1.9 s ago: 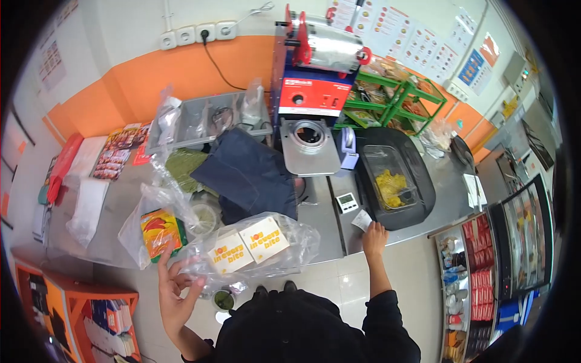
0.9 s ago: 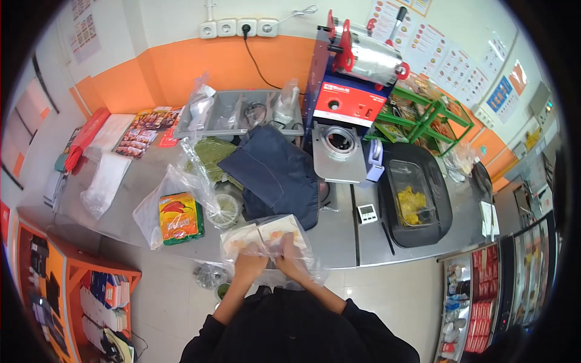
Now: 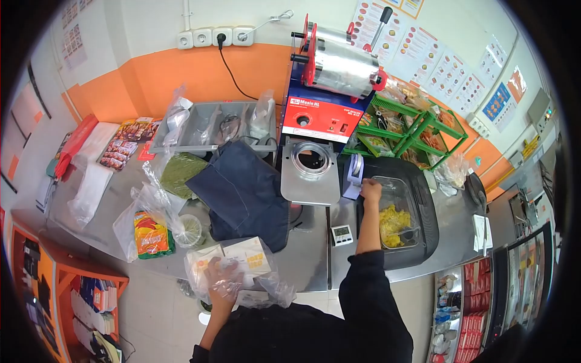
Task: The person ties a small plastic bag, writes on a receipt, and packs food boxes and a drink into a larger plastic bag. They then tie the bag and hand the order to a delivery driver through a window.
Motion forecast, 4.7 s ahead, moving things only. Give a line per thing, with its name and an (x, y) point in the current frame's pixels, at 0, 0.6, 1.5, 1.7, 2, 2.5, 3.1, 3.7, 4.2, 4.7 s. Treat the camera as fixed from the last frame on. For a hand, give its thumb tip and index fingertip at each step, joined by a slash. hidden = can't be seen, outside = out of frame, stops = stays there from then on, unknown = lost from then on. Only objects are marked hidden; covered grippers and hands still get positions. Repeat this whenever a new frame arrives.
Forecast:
large clear plastic carrier bag: (238, 272) (238, 273) (232, 272) (236, 266) (238, 264) (242, 261) (236, 277) (216, 277) (197, 243) hidden
left hand: (239, 276)/(235, 268) (241, 276)/(237, 265) (230, 276)/(232, 262) (228, 275)/(229, 259) (233, 275)/(230, 259) (230, 276)/(231, 262) (230, 327)/(220, 324) (177, 299)/(175, 286) (162, 281)/(172, 266) unknown
right hand: (364, 176)/(364, 177) (358, 191)/(358, 192) (239, 288)/(240, 287) (240, 256)/(243, 254) (238, 254)/(246, 252) (258, 250)/(247, 230) (253, 266)/(236, 250) (267, 308)/(239, 268) (225, 106)/(226, 104) unknown

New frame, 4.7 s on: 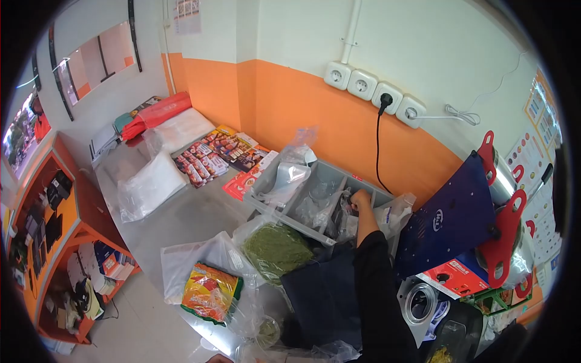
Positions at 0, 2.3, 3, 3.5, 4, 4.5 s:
large clear plastic carrier bag: hidden hidden hidden (316, 357) outside outside
clear-wrapped plastic cutlery: hidden hidden hidden (354, 199) (367, 316) hidden

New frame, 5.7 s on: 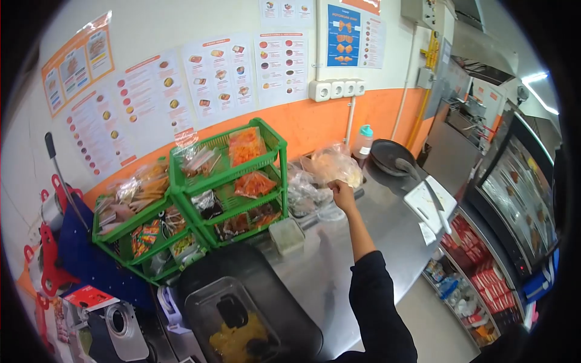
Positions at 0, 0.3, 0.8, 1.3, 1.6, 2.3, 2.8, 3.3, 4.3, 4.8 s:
small clear packets of green chilies: hidden hidden hidden (302, 174) (334, 169) (299, 183) (324, 189) hidden hidden hidden
left hand: (141, 352)/(119, 335) (148, 334)/(126, 322) (146, 333)/(125, 322) (140, 339)/(121, 330) (137, 341)/(120, 332) (126, 359)/(112, 353) outside unknown
right hand: (333, 188)/(329, 185) (302, 184)/(299, 181) (284, 178)/(287, 178) (308, 173)/(308, 167) (335, 168)/(331, 162) (295, 189)/(297, 184) (318, 170)/(308, 170) unknown

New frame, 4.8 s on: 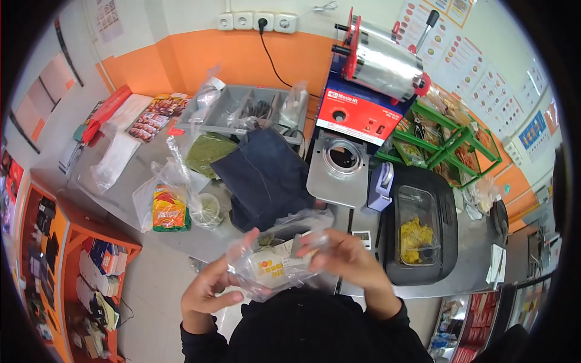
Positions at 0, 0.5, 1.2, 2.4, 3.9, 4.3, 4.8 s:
large clear plastic carrier bag: (281, 257) (292, 247) (303, 255) (295, 228) (293, 260) (299, 248) (291, 257)
white food box with yellow lettering: (300, 257) (300, 257) (300, 257) (291, 244) (309, 250) (312, 248) (316, 250)
left hand: (243, 295)/(245, 239) (306, 278)/(269, 240) (309, 259)/(297, 251) (300, 205)/(301, 198) (296, 269)/(290, 246) (280, 270)/(268, 254) (260, 280)/(260, 270)
right hand: (322, 252)/(305, 247) (301, 271)/(302, 257) (273, 299)/(270, 280) (325, 218)/(291, 207) (313, 254)/(320, 245) (323, 251)/(322, 244) (330, 245)/(327, 246)

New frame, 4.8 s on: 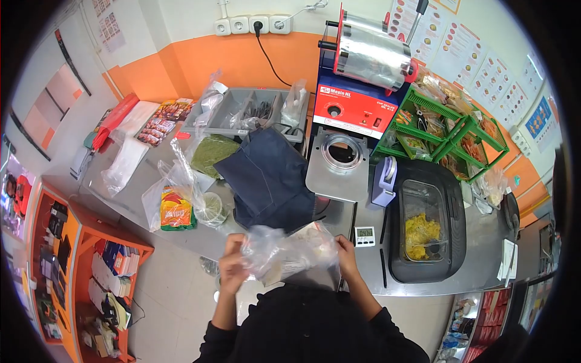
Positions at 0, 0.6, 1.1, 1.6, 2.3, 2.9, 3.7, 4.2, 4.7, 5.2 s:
large clear plastic carrier bag: (289, 252) (296, 265) (284, 263) (292, 266) (308, 256) (317, 247) (317, 247) (297, 253) (297, 251) (291, 255)
white food box with yellow lettering: (271, 257) (271, 257) (271, 257) (277, 265) (313, 244) (324, 238) (322, 238) (291, 250) (289, 257) (281, 258)
left hand: (254, 272)/(254, 263) (268, 294)/(271, 284) (256, 315)/(259, 306) (263, 324)/(265, 314) (280, 315)/(281, 309) (280, 302)/(286, 299) (283, 295)/(288, 295) (254, 284)/(267, 277) (261, 219)/(273, 231) (253, 239)/(269, 240)
right hand: (331, 241)/(329, 242) (338, 255)/(328, 247) (305, 276)/(293, 264) (276, 273)/(257, 258) (334, 259)/(304, 227) (345, 259)/(318, 222) (344, 254)/(311, 217) (309, 270)/(298, 217) (310, 234)/(313, 238) (299, 252)/(300, 251)

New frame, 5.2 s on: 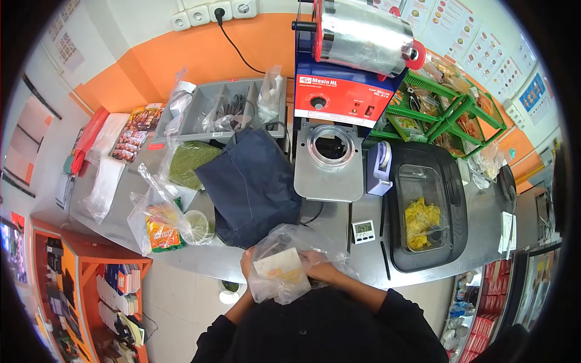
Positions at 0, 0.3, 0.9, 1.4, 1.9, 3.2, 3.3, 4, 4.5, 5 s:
large clear plastic carrier bag: (289, 263) (287, 267) (269, 293) (275, 289) (294, 284) (249, 239) (276, 267) (269, 259) (261, 256) (274, 265)
white food box with yellow lettering: (279, 269) (280, 273) (282, 287) (282, 263) (297, 270) (251, 248) hidden hidden hidden hidden
left hand: (247, 251)/(264, 249) (237, 273)/(238, 245) (266, 327)/(243, 302) (305, 298)/(271, 256) (302, 295)/(291, 267) (243, 248)/(248, 223) (266, 278)/(273, 257) (284, 260)/(285, 251) (286, 252)/(287, 241) (282, 272)/(285, 264)
right hand: (297, 261)/(298, 258) (329, 276)/(336, 251) (264, 320)/(261, 306) (251, 347)/(249, 339) (253, 331)/(254, 326) (269, 279)/(263, 284) (270, 290)/(260, 291) (262, 108)/(257, 108) (264, 120)/(263, 117) (260, 147)/(262, 144)

